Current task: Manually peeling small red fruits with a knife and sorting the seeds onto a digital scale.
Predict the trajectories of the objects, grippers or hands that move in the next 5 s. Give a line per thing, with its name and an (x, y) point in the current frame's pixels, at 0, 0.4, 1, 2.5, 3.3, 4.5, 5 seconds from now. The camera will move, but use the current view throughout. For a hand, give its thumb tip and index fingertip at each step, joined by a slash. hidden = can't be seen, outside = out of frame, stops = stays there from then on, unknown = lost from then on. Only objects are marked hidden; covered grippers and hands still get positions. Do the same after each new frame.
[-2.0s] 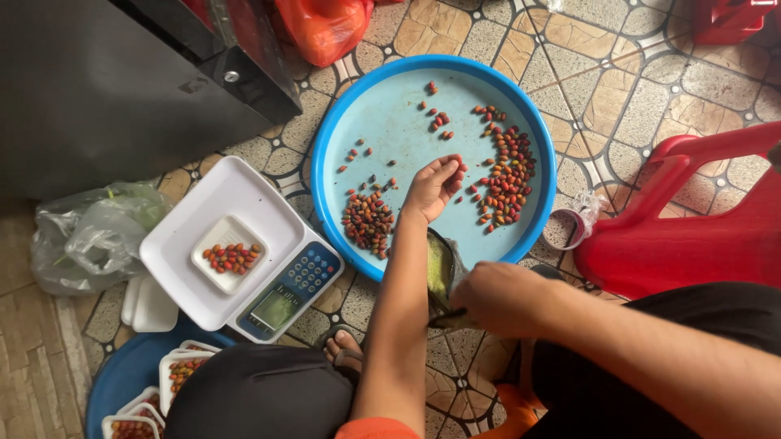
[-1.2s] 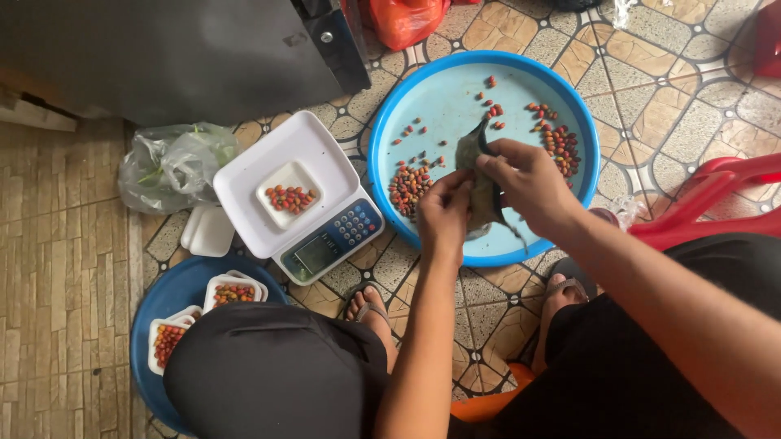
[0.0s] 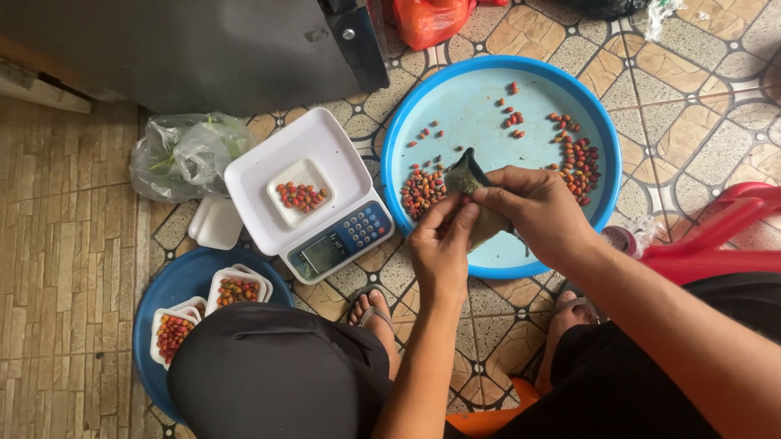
handful of small red fruits: hidden hidden (464, 223) hidden hidden (434, 214) (432, 211)
left hand: (475, 201)/(468, 188) (463, 202)/(460, 192) (462, 204)/(461, 202) (449, 199)/(448, 190) (449, 196)/(453, 196) (453, 195)/(450, 186) (456, 196)/(446, 191)
right hand: (468, 191)/(463, 188) (468, 198)/(464, 192) (463, 199)/(458, 195) (460, 182)/(453, 170) (458, 188)/(450, 179) (459, 183)/(452, 182) (446, 188)/(443, 186)

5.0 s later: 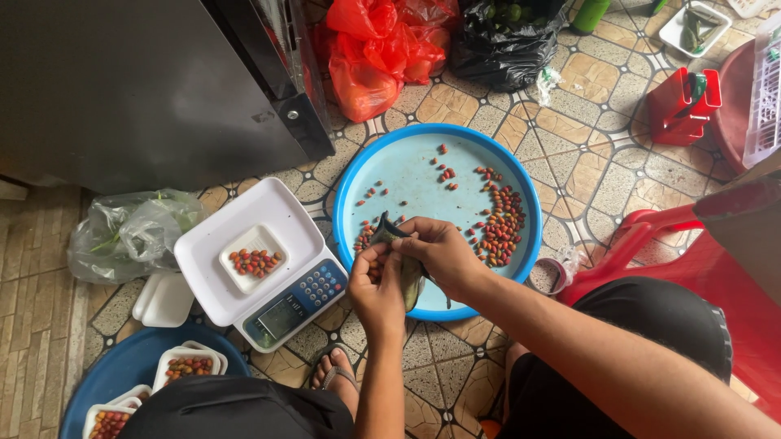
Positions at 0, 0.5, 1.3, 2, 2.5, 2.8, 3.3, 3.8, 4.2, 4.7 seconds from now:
olive-green cloth with dark edging: (405, 261) (409, 262) (401, 265) (393, 260) (393, 257) (401, 256) (408, 254) (408, 253) (413, 245) (405, 253)
handful of small red fruits: (377, 266) (378, 263) (369, 263) (369, 275) hidden hidden hidden (314, 257) hidden hidden
left hand: (396, 250)/(387, 247) (398, 247)/(392, 241) (387, 249)/(383, 244) (389, 252)/(379, 247) (363, 251)/(355, 246) (296, 271)/(298, 268) (257, 278)/(261, 278) (310, 263)/(304, 252) (382, 230)/(384, 221) (400, 233)/(400, 229)
right hand: (384, 244)/(382, 243) (386, 240)/(382, 237) (381, 244)/(377, 238) (387, 240)/(379, 239) (399, 229)/(397, 227) (417, 218)/(418, 219) (425, 219)/(425, 221) (426, 216)/(425, 217) (417, 211)/(416, 207) (407, 240)/(397, 234)

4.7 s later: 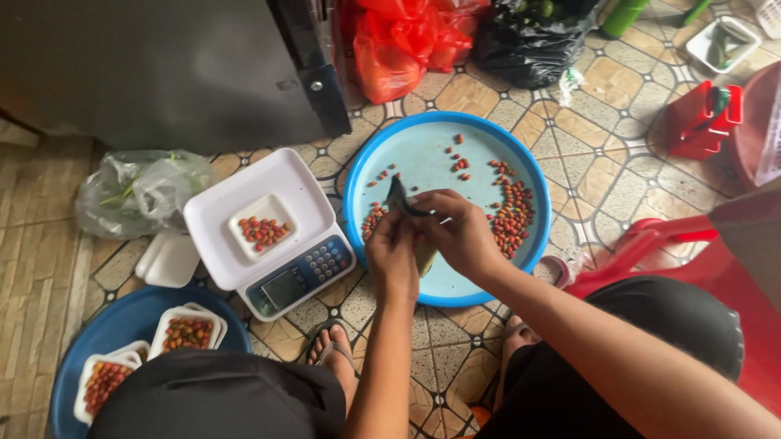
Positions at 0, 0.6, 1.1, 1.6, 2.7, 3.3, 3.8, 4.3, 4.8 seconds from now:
olive-green cloth with dark edging: (416, 232) (432, 241) (417, 243) (378, 214) (408, 243) (405, 243) (404, 248) (404, 251) (418, 246)
left hand: (412, 211)/(414, 207) (416, 220)/(419, 211) (402, 218)/(402, 213) (388, 222)/(389, 210) (397, 219)/(397, 208) (393, 217)/(393, 206) (389, 219)/(390, 209) (386, 218)/(385, 207) (410, 218)/(406, 200)
right hand: (419, 219)/(410, 212) (423, 208)/(413, 202) (410, 212)/(403, 209) (399, 221)/(389, 213) (409, 208)/(400, 203) (406, 213)/(399, 208) (400, 215)/(394, 210) (391, 219)/(388, 213) (404, 203)/(402, 196)

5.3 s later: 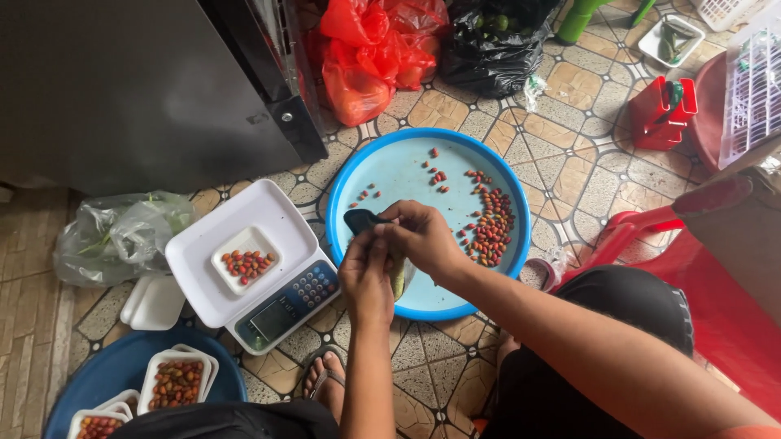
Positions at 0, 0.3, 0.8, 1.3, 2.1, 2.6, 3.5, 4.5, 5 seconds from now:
olive-green cloth with dark edging: (388, 254) (394, 258) (392, 261) (390, 268) (391, 261) (390, 270) (394, 275) (434, 217) (427, 225)
left hand: (383, 238)/(381, 229) (376, 235)/(374, 226) (386, 237)/(376, 221) (377, 237)/(373, 228) (373, 240)/(371, 228) (371, 241)/(367, 231) (354, 238)/(350, 231) (291, 269)/(290, 265) (262, 262)/(265, 261)
right hand: (375, 229)/(373, 222) (378, 231)/(377, 225) (373, 230)/(372, 226) (372, 235)/(369, 230) (372, 227)/(371, 224) (373, 239)/(371, 235) (372, 244)/(366, 240) (449, 172)/(459, 167) (448, 178)/(458, 173)

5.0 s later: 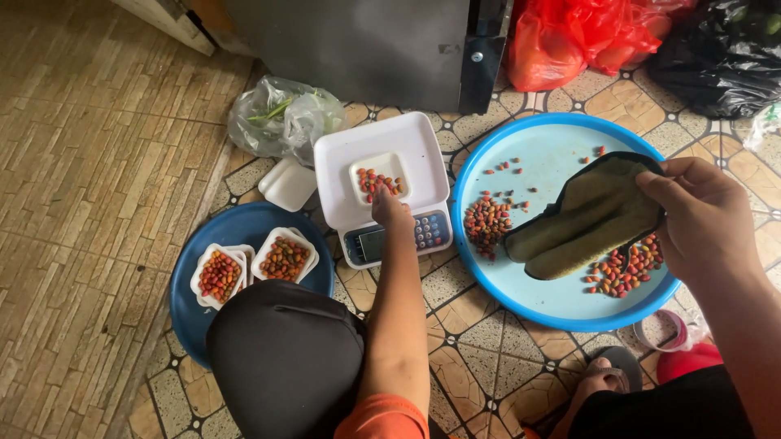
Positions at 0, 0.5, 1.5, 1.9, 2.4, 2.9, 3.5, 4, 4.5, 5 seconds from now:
olive-green cloth with dark edging: (588, 216) (591, 217) (573, 219) (608, 248) (582, 243) (572, 246) (572, 244) (575, 249) (581, 233) (584, 226)
left hand: (386, 186)/(386, 186) (488, 206)/(491, 200) (572, 217)/(583, 212) (602, 216)/(612, 203) (574, 209)/(583, 201) (573, 205)/(582, 201) (560, 212)/(568, 205) (582, 216)/(586, 206) (579, 208)/(584, 199) (591, 212)/(587, 201)
right hand: (644, 176)/(661, 175) (636, 177)/(651, 177) (582, 210)/(585, 200) (609, 200)/(607, 188) (596, 202)/(586, 190) (582, 207)/(573, 199) (580, 210)/(577, 200) (576, 207)/(576, 199) (583, 199)/(585, 190) (579, 201)/(583, 196)

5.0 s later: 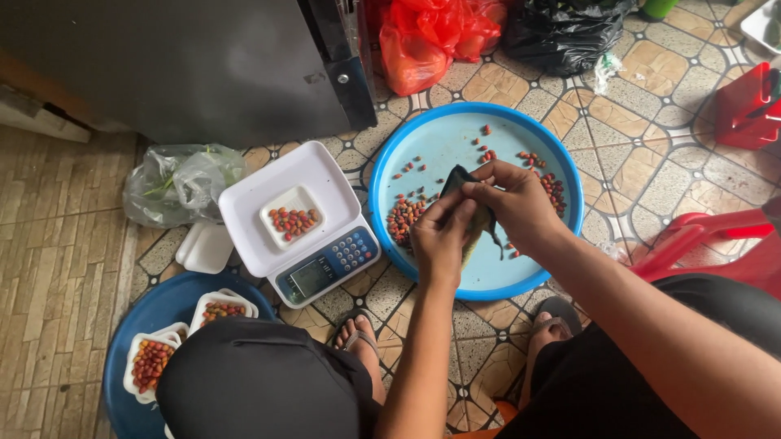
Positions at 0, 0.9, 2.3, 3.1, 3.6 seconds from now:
olive-green cloth with dark edging: (473, 211) (469, 210) (462, 205) (474, 230) (473, 226)
left hand: (473, 197)/(469, 188) (344, 229)/(347, 224) (446, 194)/(441, 182) (465, 198)/(466, 189) (454, 204)/(455, 191)
right hand: (461, 190)/(464, 184) (492, 166)/(501, 162) (463, 189)/(465, 178) (471, 193)/(469, 178) (467, 183)/(466, 184)

